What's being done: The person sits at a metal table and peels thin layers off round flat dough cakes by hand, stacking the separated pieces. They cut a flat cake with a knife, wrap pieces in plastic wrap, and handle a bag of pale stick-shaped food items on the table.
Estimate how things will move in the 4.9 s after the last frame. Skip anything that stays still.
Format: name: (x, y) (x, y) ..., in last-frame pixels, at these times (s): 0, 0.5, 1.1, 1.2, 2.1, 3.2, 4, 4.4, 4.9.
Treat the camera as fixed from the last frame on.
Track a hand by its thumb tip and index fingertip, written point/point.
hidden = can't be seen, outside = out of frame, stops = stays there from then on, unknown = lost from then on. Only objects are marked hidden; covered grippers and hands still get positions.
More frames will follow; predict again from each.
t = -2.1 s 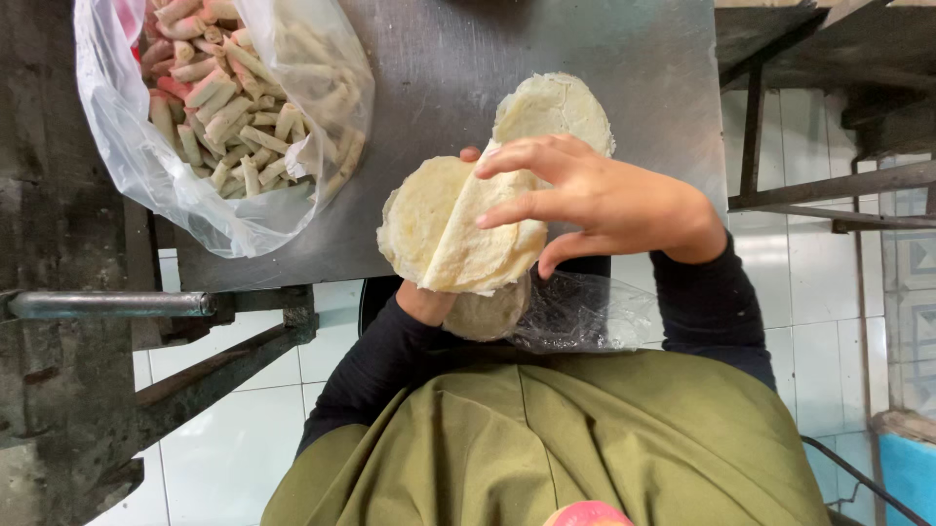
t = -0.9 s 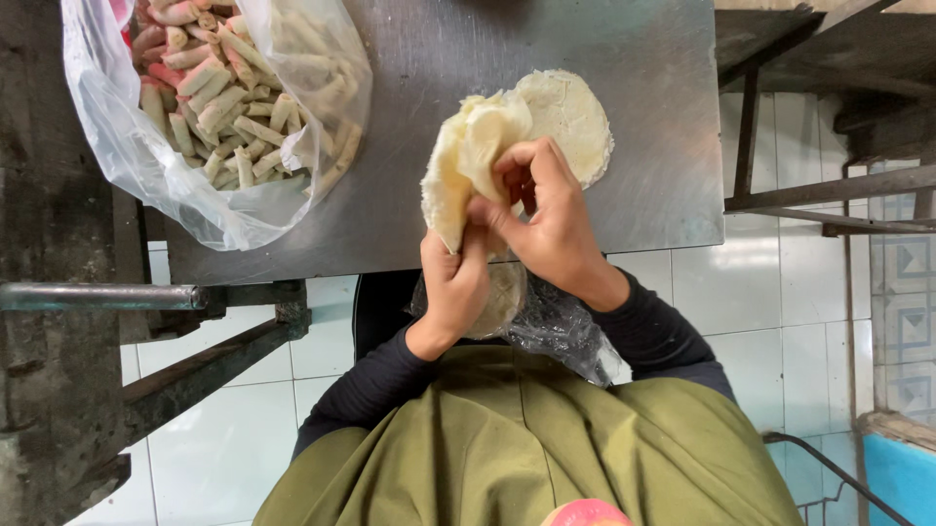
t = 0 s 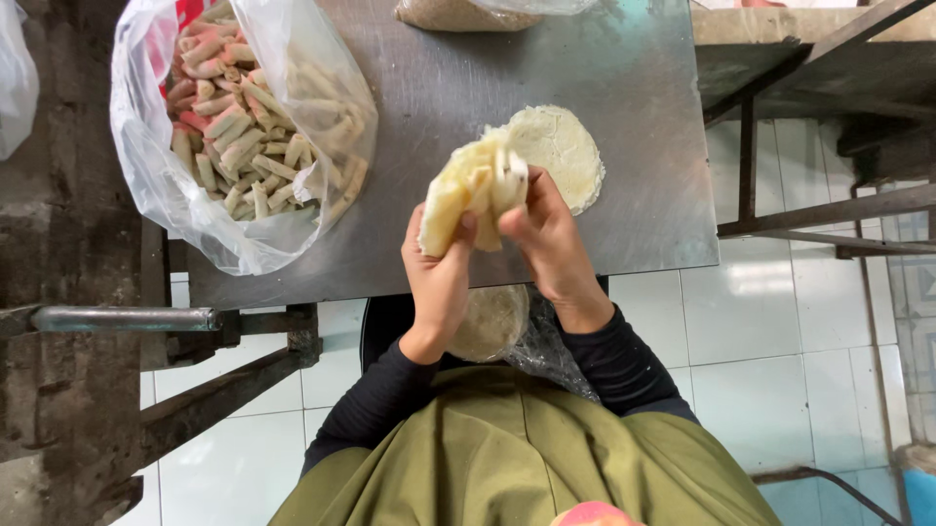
stack of round dough wrappers: (456, 197) (415, 212) (430, 235) (430, 235) (430, 235) (430, 235) (402, 234) (412, 224) (417, 230)
thin round dough sheet: (506, 175) (543, 188) (555, 207) (554, 191) (556, 151) (548, 161) stops
thin round dough sheet: hidden hidden hidden hidden hidden hidden hidden (416, 253) (446, 299)
left hand: (470, 213)/(459, 192) (382, 208)/(372, 182) (551, 212)/(542, 150) (548, 180)/(548, 165) (534, 129)/(547, 129) (496, 192)/(508, 194) (413, 252)/(401, 243) (355, 231)/(369, 205) (427, 231)/(386, 193)
right hand: (507, 207)/(502, 168) (580, 171)/(567, 155) (572, 188)/(563, 167) (596, 150)/(583, 140) (614, 151)/(593, 127) (596, 199)/(581, 196) (421, 212)/(414, 192) (466, 284)/(454, 284) (484, 340)/(479, 340)

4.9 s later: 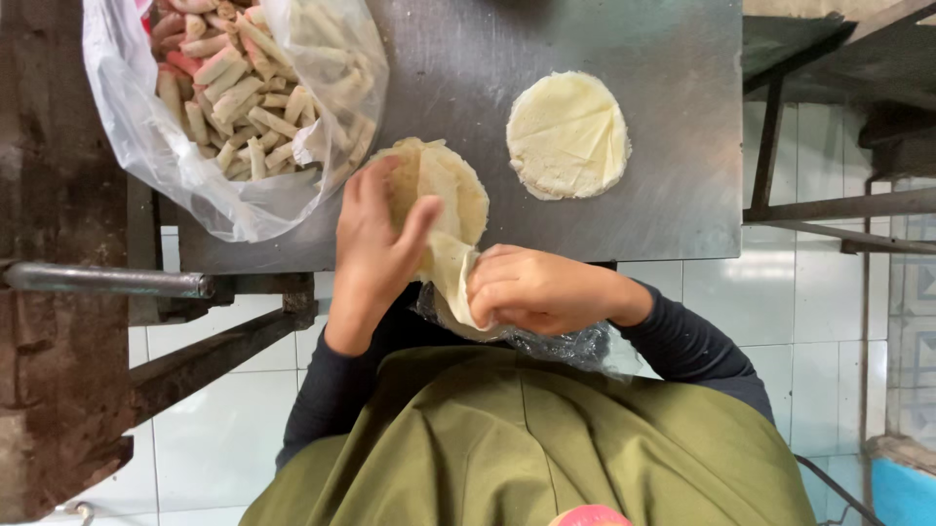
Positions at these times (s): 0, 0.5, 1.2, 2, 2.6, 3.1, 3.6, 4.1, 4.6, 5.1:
stack of round dough wrappers: (427, 202) (427, 206) (420, 212) (420, 212) (420, 212) (416, 204) (417, 207) (412, 219) (418, 208) (434, 224)
thin round dough sheet: (453, 278) (435, 321) (591, 242) (564, 136) (567, 143) (567, 143) (567, 143) (567, 143) hidden hidden
thin round dough sheet: hidden hidden hidden hidden hidden hidden hidden (444, 177) (556, 124) (593, 119)
left hand: (436, 202)/(393, 157) (404, 177)/(410, 141) (557, 266)/(577, 157) (531, 94)/(525, 77) (432, 118)/(428, 103) (369, 238)/(353, 231) (370, 217)/(379, 197) (403, 232)/(390, 198) (402, 231)/(390, 192) (595, 87)/(588, 61)
right hand: (489, 322)/(485, 322) (472, 376)/(454, 380) (599, 199)/(595, 192) (594, 94)/(599, 87) (558, 132)/(563, 101) (390, 279)/(384, 227) (402, 229)/(411, 210) (455, 155)/(441, 151) (588, 82)/(576, 72) (644, 51)/(640, 50)

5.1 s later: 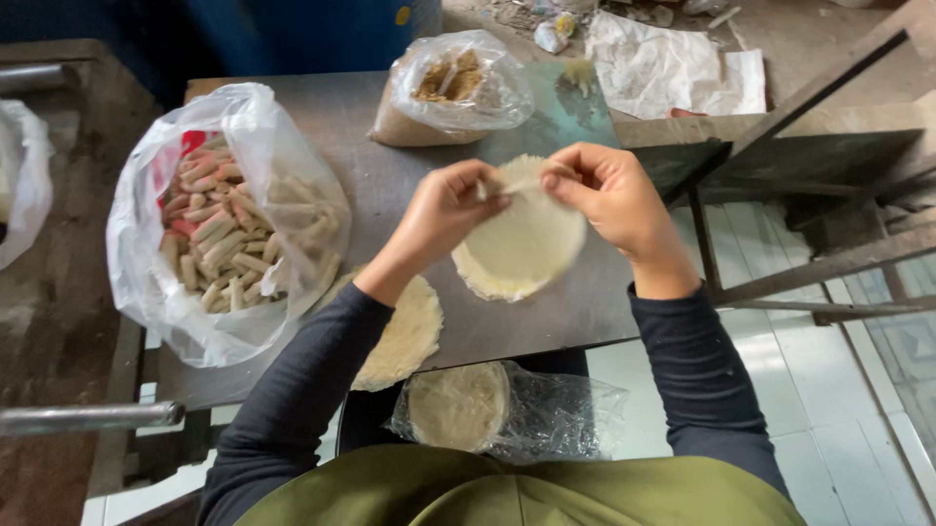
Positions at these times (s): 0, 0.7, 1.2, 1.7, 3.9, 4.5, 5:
stack of round dough wrappers: (392, 330) (392, 330) (392, 330) (369, 323) (376, 324) (385, 319) (422, 309)
thin round dough sheet: (522, 231) (507, 245) stops
left hand: (516, 208)/(509, 190) (475, 284)/(485, 280) (454, 281)/(470, 269) (341, 371)/(323, 371) unknown
right hand: (544, 178)/(541, 178) (544, 284)/(527, 279) (554, 285)/(525, 274) (393, 382)/(385, 354) (386, 386)/(379, 368) (445, 365)/(424, 370) (430, 326)/(438, 296)

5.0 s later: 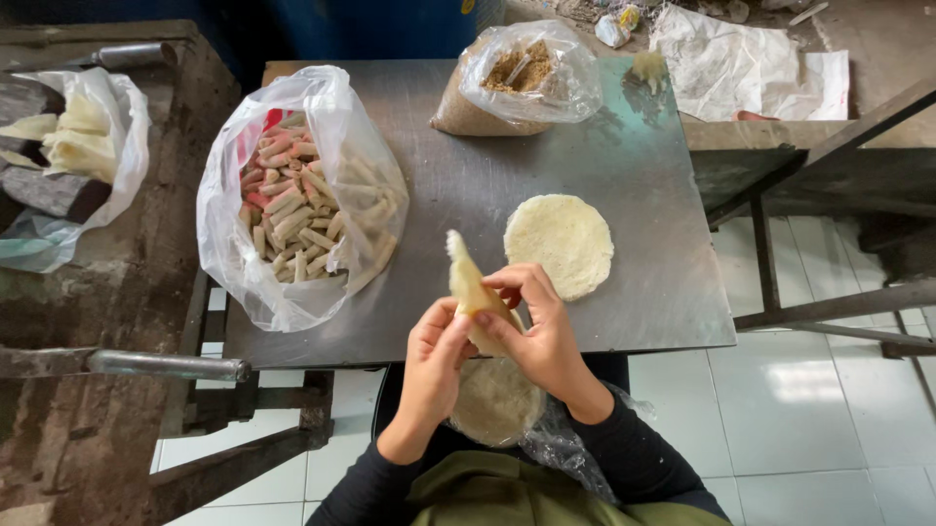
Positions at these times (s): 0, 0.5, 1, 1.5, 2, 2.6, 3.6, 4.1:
stack of round dough wrappers: (477, 295) (480, 294) (484, 311) (487, 295) (499, 284) (504, 264) (474, 277) (501, 275)
left hand: (464, 319)/(474, 307) (475, 311)/(478, 300) (473, 317)/(483, 311) (495, 309)/(492, 303) (492, 314)/(485, 306) (488, 294)/(496, 274) (454, 282)/(465, 251) (494, 286)/(508, 259)
right hand: (478, 314)/(488, 285) (480, 321)/(494, 283) (500, 307)/(493, 301) (510, 293)/(507, 293) (524, 280)/(523, 280) (522, 280)/(520, 259) (556, 255)/(551, 253) (504, 286)/(522, 262)

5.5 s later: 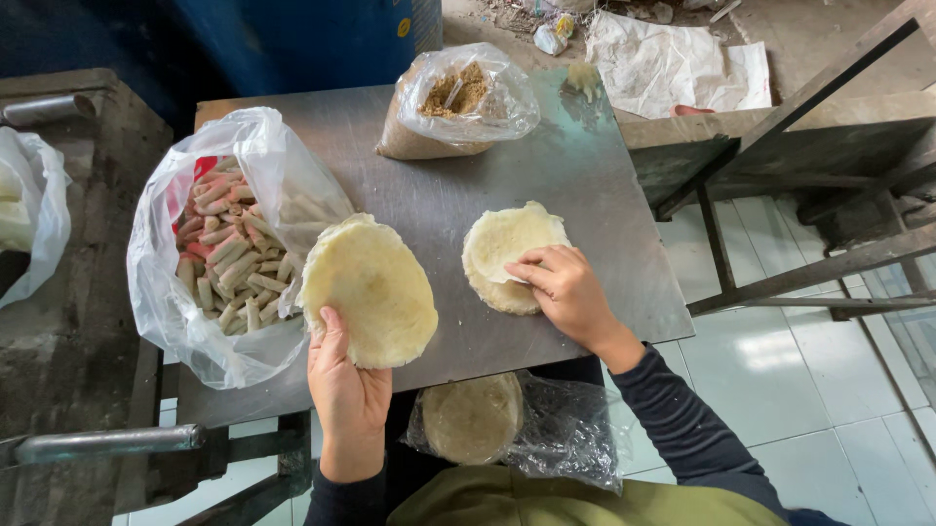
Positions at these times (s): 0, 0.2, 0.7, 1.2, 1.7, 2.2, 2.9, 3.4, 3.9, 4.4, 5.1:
stack of round dough wrappers: (369, 292) (378, 291) (398, 290) (440, 279) (469, 291) (468, 285) (477, 318) (462, 313) (473, 315) (452, 297) (455, 284)
thin round dough sheet: hidden hidden hidden hidden hidden hidden hidden hidden hidden (481, 296) (500, 267)
left hand: (324, 312)/(340, 283) (334, 310)/(350, 280) (356, 304)/(374, 277) (376, 293)/(431, 266) (464, 316)/(459, 264) (449, 298)/(456, 270) (474, 303)/(462, 265) (455, 303)/(447, 280) (480, 309)/(461, 272) (433, 289)/(435, 286) (442, 281)/(458, 273)
right hand: (527, 285)/(508, 270) (525, 295)/(504, 277) (498, 304)/(494, 276) (460, 358)/(460, 324) (481, 292)/(478, 295) (509, 261)/(499, 261) (489, 292)/(483, 292) (476, 321)/(482, 287) (488, 301)/(479, 291) (494, 271)/(491, 269) (510, 257)/(504, 256)

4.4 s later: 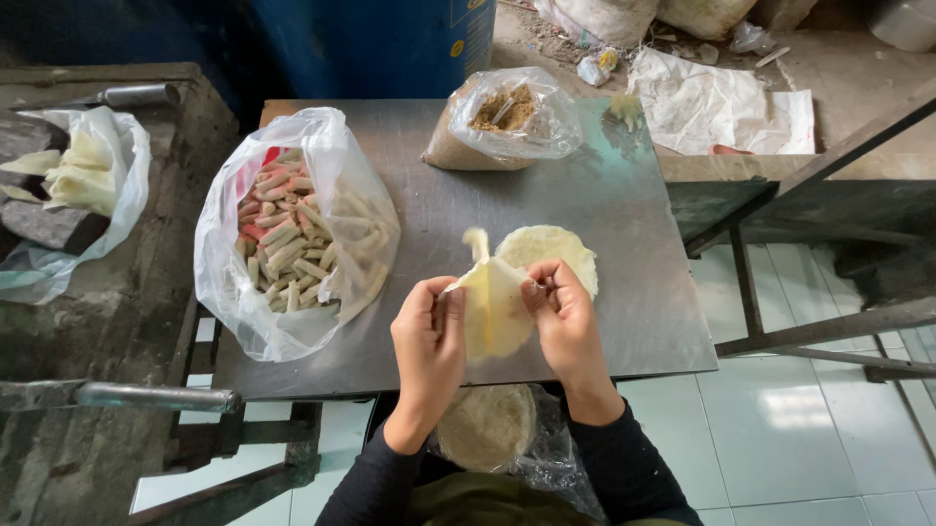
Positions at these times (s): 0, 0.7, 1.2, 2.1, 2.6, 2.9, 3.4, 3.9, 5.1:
stack of round dough wrappers: (480, 302) (484, 291) (501, 307) (458, 274) (405, 270) (403, 271) (432, 272) (491, 280) (494, 299)
thin round dough sheet: (507, 305) (529, 279) (524, 298) (556, 269) (542, 268) stops
left hand: (462, 293)/(464, 290) (472, 286)/(487, 280) (514, 306)/(511, 268) (414, 267)/(428, 247) (364, 271)/(374, 251) (370, 272)/(379, 250) (399, 270)/(415, 250) (446, 278)/(477, 249) (478, 300)/(483, 293)
right hand: (522, 283)/(520, 280) (539, 270)/(533, 269) (505, 289)/(512, 284) (590, 218)/(581, 219) (541, 274)/(530, 264) (534, 298)/(523, 284) (508, 327)/(514, 292) (499, 312)/(498, 304) (506, 300)/(497, 283)

